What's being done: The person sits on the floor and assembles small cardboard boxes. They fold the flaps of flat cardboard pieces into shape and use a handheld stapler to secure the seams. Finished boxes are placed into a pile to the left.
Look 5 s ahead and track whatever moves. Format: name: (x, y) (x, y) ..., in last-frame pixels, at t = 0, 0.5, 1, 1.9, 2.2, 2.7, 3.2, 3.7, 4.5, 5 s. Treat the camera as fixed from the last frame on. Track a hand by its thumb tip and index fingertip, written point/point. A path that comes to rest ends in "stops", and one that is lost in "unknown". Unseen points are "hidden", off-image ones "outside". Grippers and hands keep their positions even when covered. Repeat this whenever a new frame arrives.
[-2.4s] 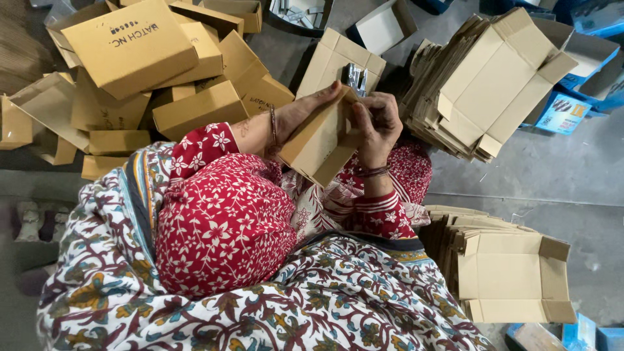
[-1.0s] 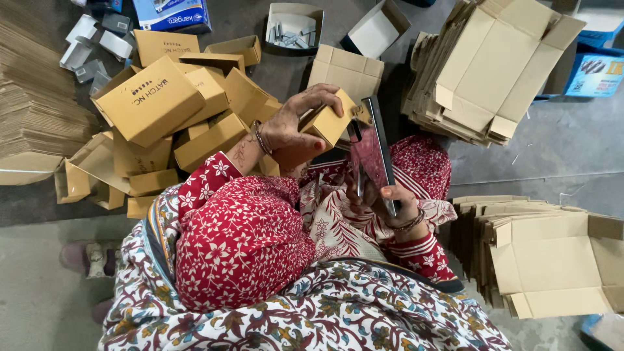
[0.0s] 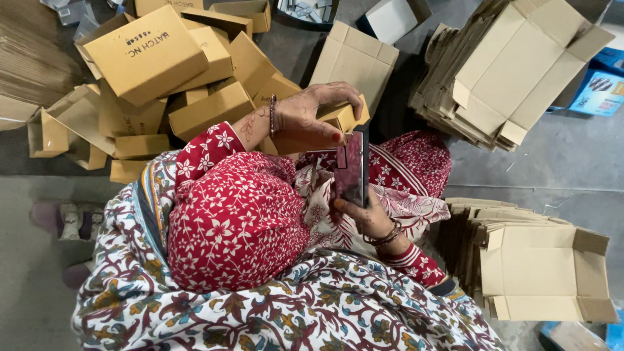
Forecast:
yellow-brown cardboard box with printed lettering: (320, 127) (131, 42) (134, 105) stops
foldable cardboard box blank, yellow-brown outside: (353, 70) (353, 70) (353, 70) (354, 70) (362, 31) (365, 96) (342, 121) (328, 123) (321, 105) (322, 112)
metal plier stapler: (353, 171) (378, 134) (391, 93) (386, 97) (390, 92) (382, 86) (372, 79) (361, 71) (367, 93) (383, 153)
left hand: (340, 139)/(355, 116) (264, 50)/(231, 17) unknown
right hand: (336, 203)/(336, 199) (366, 157)/(361, 141) (375, 104)/(376, 99) (366, 109)/(371, 95) (366, 104)/(397, 83) (406, 85)/(420, 60) (383, 96)/(392, 67) (357, 77)/(367, 67) (348, 100)/(373, 82) (400, 191)/(367, 147)

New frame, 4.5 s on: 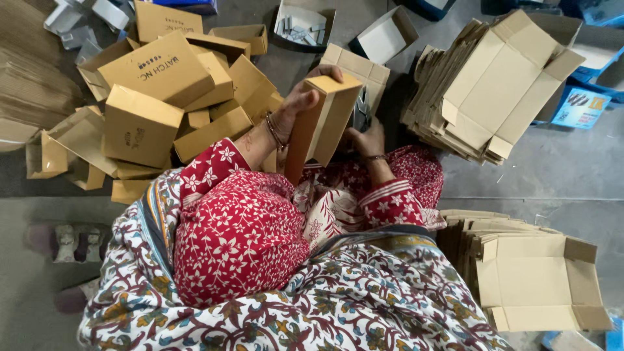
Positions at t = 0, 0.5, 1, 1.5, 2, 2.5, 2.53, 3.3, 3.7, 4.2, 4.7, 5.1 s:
foldable cardboard box blank, yellow-brown outside: (320, 127) (321, 132) (319, 135) (315, 143) (314, 149) (347, 70) (348, 72) (335, 147) (328, 142) (332, 146) (324, 125) (310, 127)
metal plier stapler: (361, 112) (379, 170) (372, 165) (356, 180) (350, 189) (360, 121) (360, 122) (350, 96) (350, 96) (350, 96) (357, 107) (363, 125)
left hand: (315, 88)/(339, 79) (329, 136)/(347, 109) (335, 158)/(350, 124) (336, 160)/(351, 132) (338, 166)/(354, 138) (329, 111)/(298, 30) (329, 114)/(300, 32) (343, 126)/(365, 105) (326, 115)/(346, 99) (336, 119)/(343, 98) (310, 77)/(330, 83) (304, 100)/(334, 97)
right hand: (343, 119)/(366, 101) (397, 207)/(363, 164) (377, 201)/(353, 176) (353, 224)/(335, 188) (336, 218)/(335, 216) (344, 129)/(374, 103) (346, 118)/(373, 97) (379, 130)/(361, 120) (366, 139)/(370, 119) (360, 118)/(365, 114) (337, 123)/(369, 91) (371, 137)/(354, 126)

